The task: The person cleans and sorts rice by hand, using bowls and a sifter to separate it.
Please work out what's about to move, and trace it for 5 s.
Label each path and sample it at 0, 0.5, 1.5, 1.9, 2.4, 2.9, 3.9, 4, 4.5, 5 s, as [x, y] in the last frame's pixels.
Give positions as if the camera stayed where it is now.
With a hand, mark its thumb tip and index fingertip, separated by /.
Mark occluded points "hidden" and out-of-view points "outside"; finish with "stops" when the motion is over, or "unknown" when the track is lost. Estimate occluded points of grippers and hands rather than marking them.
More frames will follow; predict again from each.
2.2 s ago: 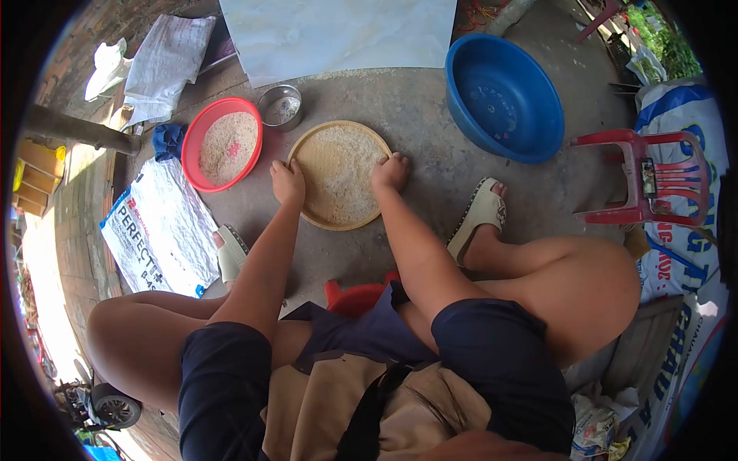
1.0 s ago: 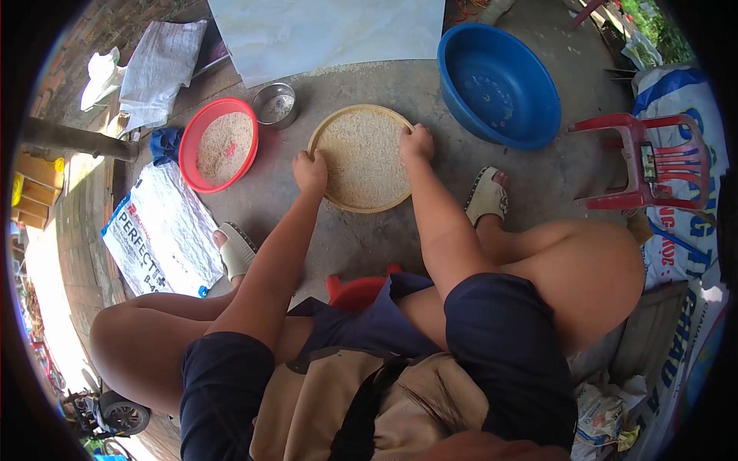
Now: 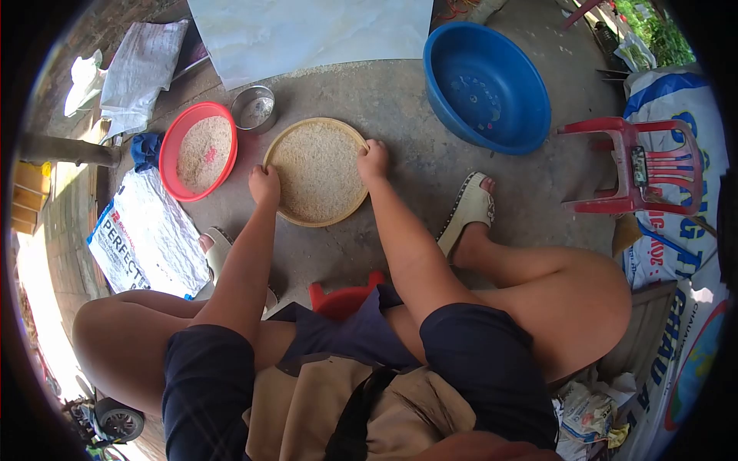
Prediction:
left hand: [270, 166]/[266, 171] [261, 162]/[255, 166] [270, 164]/[264, 163] [290, 161]/[280, 150] [320, 176]/[319, 169] [327, 150]/[329, 145] [317, 171]/[317, 167] [317, 165]/[316, 162] [337, 163]/[334, 151] [329, 179]/[327, 174]
right hand: [363, 148]/[367, 145] [358, 148]/[362, 143] [364, 161]/[369, 152] [361, 160]/[366, 151] [359, 155]/[365, 144] [343, 138]/[331, 144] [352, 149]/[339, 155] [352, 148]/[338, 154] [353, 149]/[344, 156] [354, 148]/[351, 159]

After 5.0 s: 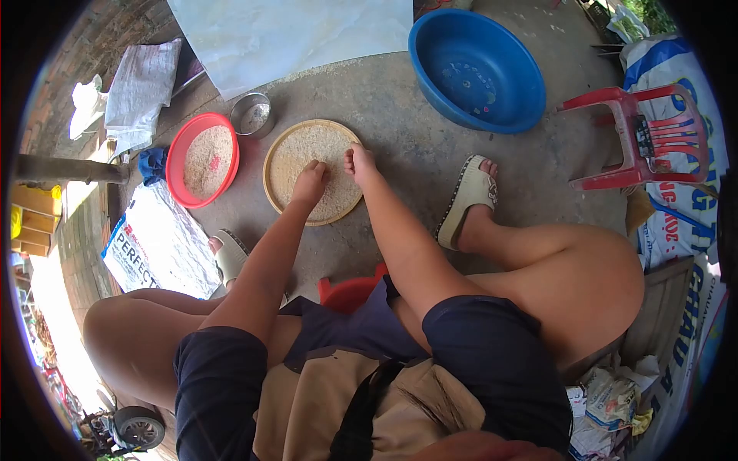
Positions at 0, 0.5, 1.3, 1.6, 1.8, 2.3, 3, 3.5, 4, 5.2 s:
left hand: [328, 175]/[327, 170] [342, 154]/[342, 142] [318, 158]/[317, 155] [341, 144]/[336, 130] [333, 160]/[325, 142] [322, 172]/[322, 168] [325, 173]/[320, 158] [322, 159]/[320, 155] [298, 137]/[314, 137] [291, 140]/[309, 130]
right hand: [351, 142]/[349, 153] [351, 137]/[337, 145] [353, 141]/[346, 151] [353, 138]/[341, 148] [352, 142]/[351, 153] [351, 144]/[348, 154] [350, 145]/[351, 154] [350, 142]/[342, 153] [311, 125]/[307, 142] [296, 157]/[295, 154]

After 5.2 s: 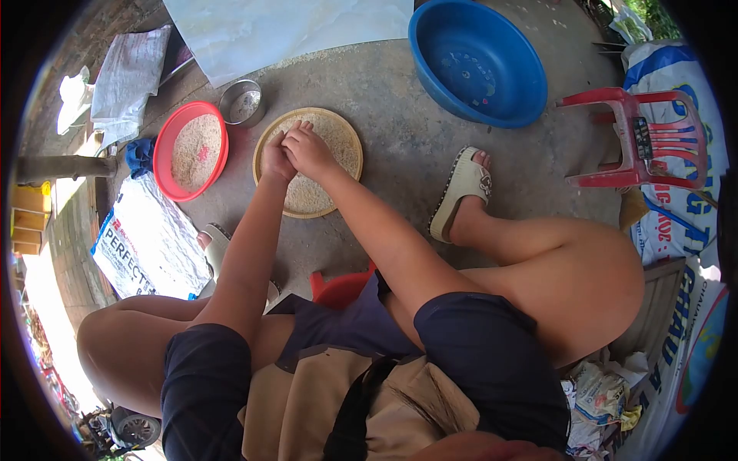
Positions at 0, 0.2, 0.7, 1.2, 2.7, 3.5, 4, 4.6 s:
left hand: [283, 130]/[301, 119] [279, 127]/[298, 118] [266, 126]/[281, 111] [280, 129]/[297, 123] [264, 90]/[264, 93] [296, 136]/[309, 144] [275, 133]/[291, 130] [278, 136]/[293, 135]
right hand: [287, 148]/[287, 144] [285, 146]/[284, 147] [275, 149]/[274, 146] [309, 131]/[305, 122] [316, 153]/[320, 132] [313, 151]/[312, 148] [309, 166]/[312, 147] [314, 172]/[315, 168]

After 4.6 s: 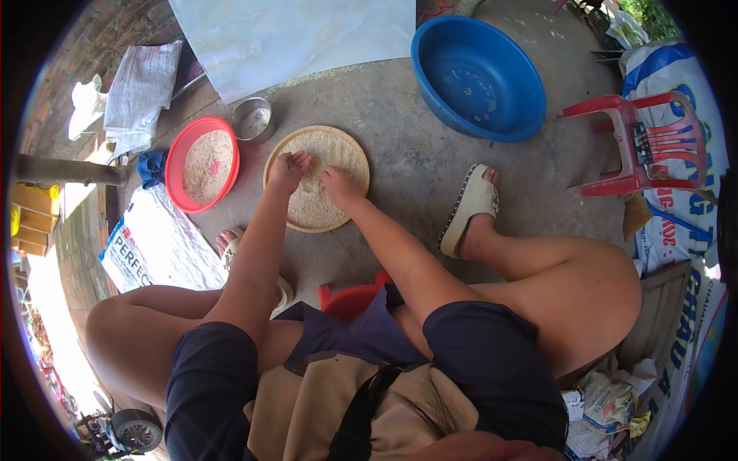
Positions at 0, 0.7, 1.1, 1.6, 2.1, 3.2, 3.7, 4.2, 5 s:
left hand: [288, 153]/[302, 152] [288, 148]/[302, 145] [287, 153]/[300, 150] [285, 152]/[298, 149] [300, 154]/[310, 149] [302, 143]/[316, 139] [280, 133]/[288, 131] [255, 99]/[255, 106] [305, 147]/[320, 145]
right hand: [322, 188]/[323, 184] [325, 174]/[330, 160] [334, 182]/[333, 178] [318, 151]/[317, 158] [308, 128]/[314, 148] [288, 155]/[294, 152] [326, 170]/[324, 162] [323, 178]/[323, 163] [303, 163]/[305, 156]

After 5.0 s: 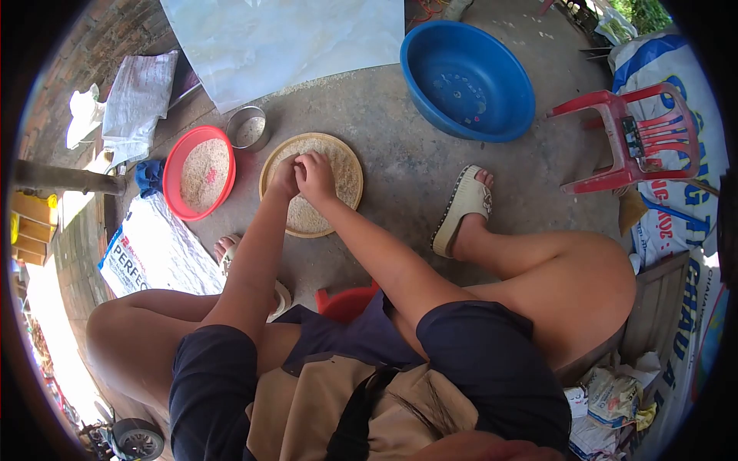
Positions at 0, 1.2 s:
left hand: [299, 153]/[314, 152] [265, 164]/[276, 161]
right hand: [298, 168]/[300, 162] [320, 188]/[323, 179]

